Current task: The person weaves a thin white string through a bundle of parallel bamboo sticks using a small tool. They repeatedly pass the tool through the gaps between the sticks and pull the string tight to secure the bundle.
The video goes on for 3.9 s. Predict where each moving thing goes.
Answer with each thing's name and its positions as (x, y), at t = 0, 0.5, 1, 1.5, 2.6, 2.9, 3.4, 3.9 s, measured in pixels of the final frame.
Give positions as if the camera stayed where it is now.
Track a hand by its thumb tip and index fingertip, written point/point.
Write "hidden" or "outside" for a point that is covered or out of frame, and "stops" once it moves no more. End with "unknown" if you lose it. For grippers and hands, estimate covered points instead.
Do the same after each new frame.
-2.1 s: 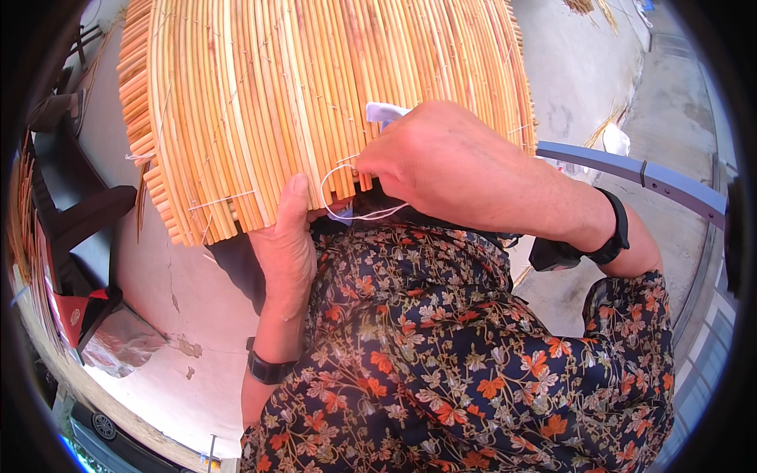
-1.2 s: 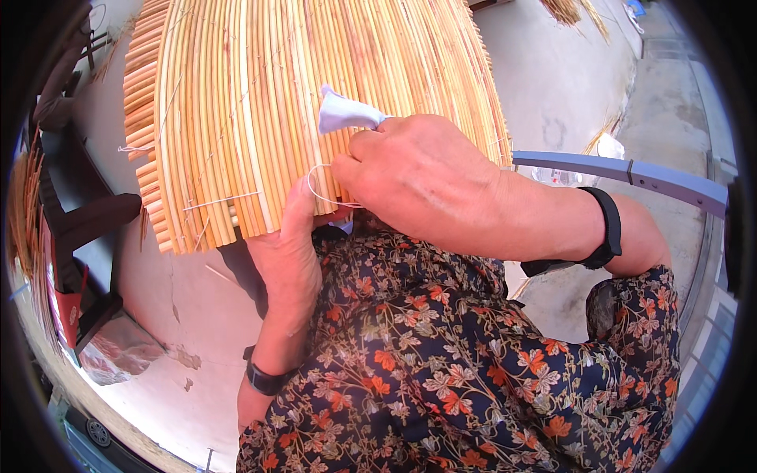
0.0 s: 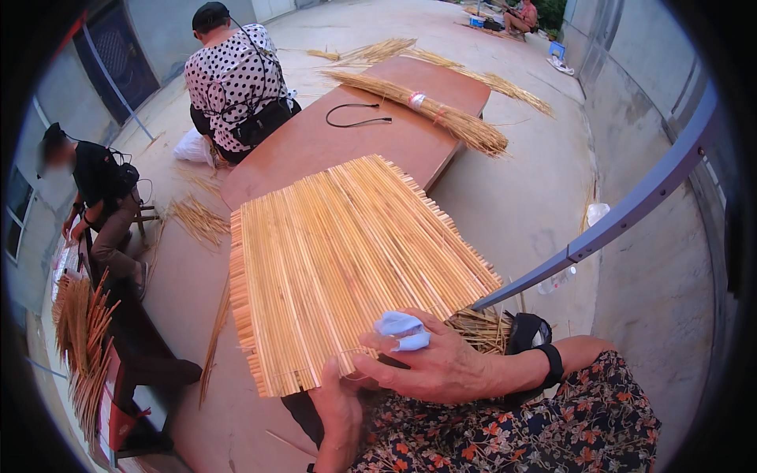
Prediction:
bamboo stick mat: (343, 263) (361, 255) (369, 276) (369, 282) (369, 292) (371, 285) (372, 290) (362, 295)
thin white string: hidden (369, 373) (364, 355) (332, 342) (383, 341) (374, 324) (373, 329) (377, 336)
left hand: (330, 358)/(322, 342) (332, 354)/(337, 341) (327, 347)/(333, 337) (324, 350)/(337, 342) (338, 354)/(350, 349) (328, 346)/(344, 340) (329, 348)/(344, 341) (374, 430)/(363, 404)
right hand: (380, 380)/(370, 361) (374, 346)/(364, 328) (366, 354)/(365, 361) (371, 363)/(365, 367) (459, 293)/(440, 291) (414, 329)/(404, 335) (393, 348)/(388, 356) (404, 349)/(404, 361)

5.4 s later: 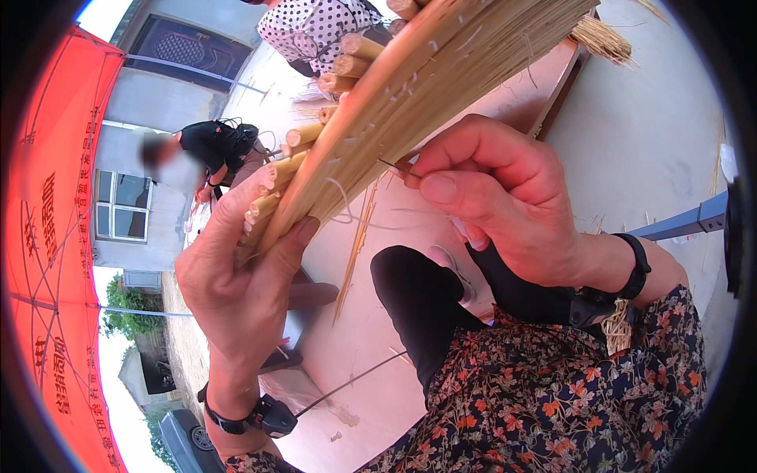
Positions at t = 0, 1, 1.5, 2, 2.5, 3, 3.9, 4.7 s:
bamboo stick mat: (414, 83) (426, 43) (443, 41) (534, 187) (540, 209) (543, 213) (544, 219) (541, 221)
thin white string: (343, 201) (294, 177) (311, 181) (524, 321) (535, 330) (546, 321) stops
metal needle: (396, 167) (312, 127) (331, 145) hidden hidden hidden hidden hidden
left hand: (305, 224)/(272, 168) (286, 185)/(259, 117) (295, 197)/(268, 130) (470, 296)/(497, 270) (503, 317)/(518, 294) (509, 322)/(530, 300) (507, 321)/(528, 303) (520, 323)/(534, 301)
right hand: (434, 186)/(411, 175) (351, 144)/(335, 125) (375, 168)/(337, 141) (541, 302)/(524, 289) (542, 309)/(530, 305) (548, 305)/(537, 300) (546, 303)/(531, 289) (548, 301)/(547, 308)

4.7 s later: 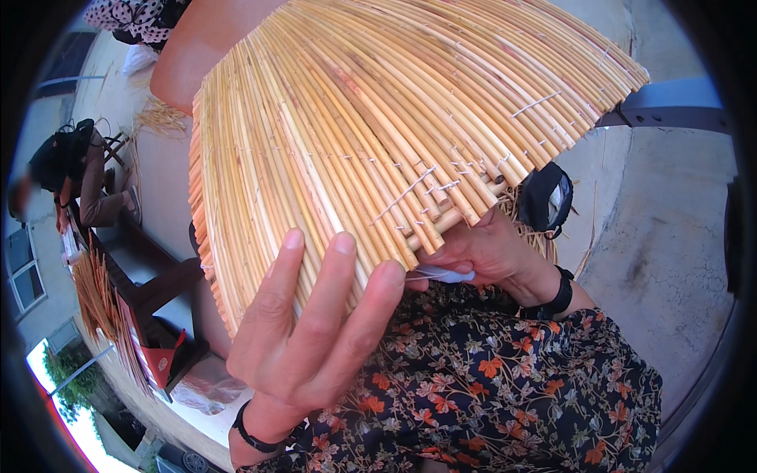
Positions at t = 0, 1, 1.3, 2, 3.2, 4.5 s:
bamboo stick mat: (376, 124) (370, 133) (367, 131) (360, 134) (343, 140) (314, 126)
thin white string: (423, 276) (419, 272) hidden hidden hidden (334, 209)
left hand: (380, 286)/(388, 256) (383, 299)/(374, 263) (383, 301)/(372, 260) (385, 306)/(362, 258) (386, 303)/(358, 252) (359, 237)/(351, 210)
right hand: (417, 242)/(418, 252) (401, 249)/(399, 257) (407, 249)/(398, 258) (398, 245)/(387, 247) (394, 228)/(370, 220) (300, 192)/(318, 186)

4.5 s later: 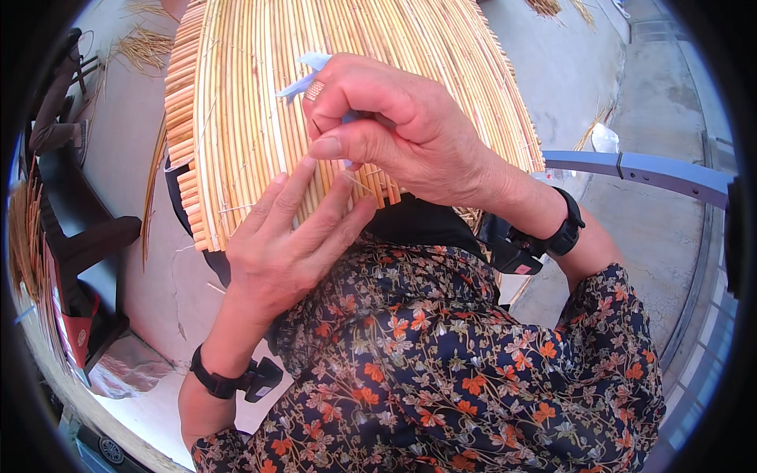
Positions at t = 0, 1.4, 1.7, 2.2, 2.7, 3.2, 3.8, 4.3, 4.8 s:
bamboo stick mat: (337, 83) (325, 110) (326, 97) (326, 91) (321, 99) (318, 100) (320, 99) (317, 98) (326, 80)
thin white string: (352, 180) (357, 153) (298, 152) (284, 143) (335, 205) (336, 209) (339, 216) (329, 215) (321, 214)
metal needle: (318, 128) hidden (255, 103) (302, 143) (346, 181) (338, 182) (334, 181) hidden hidden
left hand: (356, 220)/(342, 190) (308, 203)/(321, 200) (286, 185)/(294, 173) (322, 191)/(325, 192) (324, 189)/(326, 188) stops
right hand: (318, 147)/(338, 147) (363, 83)/(364, 101) (265, 111)/(275, 124) (293, 91)/(293, 106) (367, 182)/(380, 178) (381, 188)/(352, 176) (364, 194)/(372, 191) (369, 195)/(362, 186) (345, 202)/(349, 194)

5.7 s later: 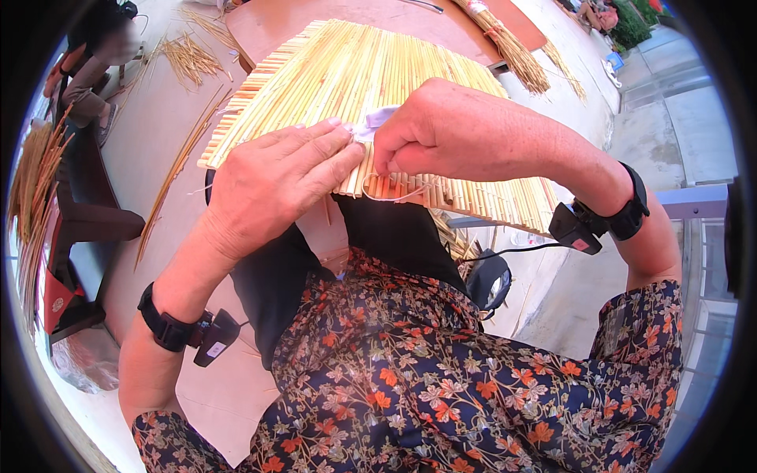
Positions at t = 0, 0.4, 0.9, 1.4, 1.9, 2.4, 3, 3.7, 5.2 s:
bamboo stick mat: (373, 101) (457, 85) (501, 89) (481, 56) (453, 20) (461, 15) (426, 129) (431, 134) (434, 136)
thin white string: (390, 197) (472, 85) (512, 81) outside hidden hidden (453, 171) (417, 196) (454, 209)
left hand: (341, 175)/(333, 153) (377, 34)/(361, 8) (423, 0)/outside outside outside outside (393, 256)/(394, 227) (399, 279)/(400, 253) (415, 282)/(415, 260)
right hand: (403, 165)/(398, 167) (481, 43)/(479, 61) (507, 29)/(503, 42) (506, 11)/outside outside unknown

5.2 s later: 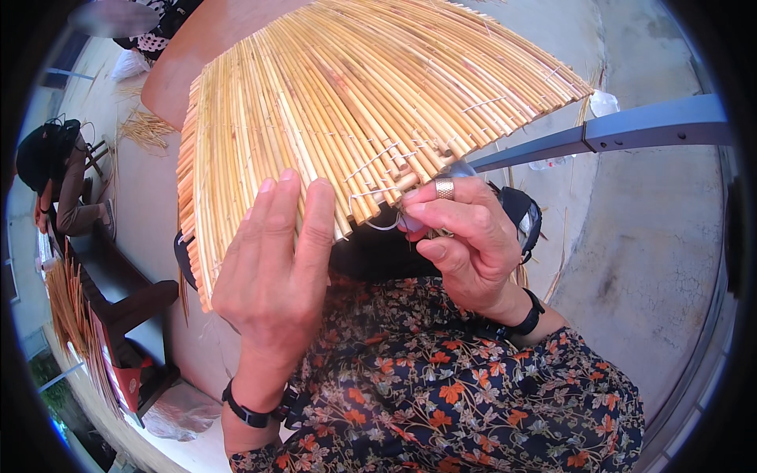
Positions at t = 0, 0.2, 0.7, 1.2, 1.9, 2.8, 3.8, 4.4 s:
bamboo stick mat: (349, 109) (349, 112) (344, 113) (339, 117) (334, 116) (340, 112) (333, 110) (321, 132)
thin white string: (381, 225) (376, 196) (374, 200) (373, 203) (369, 219) (361, 224) (390, 199) (383, 230)
metal needle: hidden hidden hidden hidden (415, 220) (363, 244) (413, 232) hidden
left hand: (387, 305)/(382, 276) (388, 303)/(383, 275) (393, 289)/(390, 264) (396, 283)/(392, 261) (392, 275)/(389, 252) (389, 272)/(386, 250) (380, 265)/(378, 245) (384, 288)/(383, 267)
right hand: (427, 225)/(425, 202) (412, 218)/(402, 184) (394, 217)/(393, 196) (393, 210)/(388, 191) (416, 227)/(407, 211) (371, 252)/(366, 244) (418, 208)/(406, 212) (402, 239)/(403, 240)

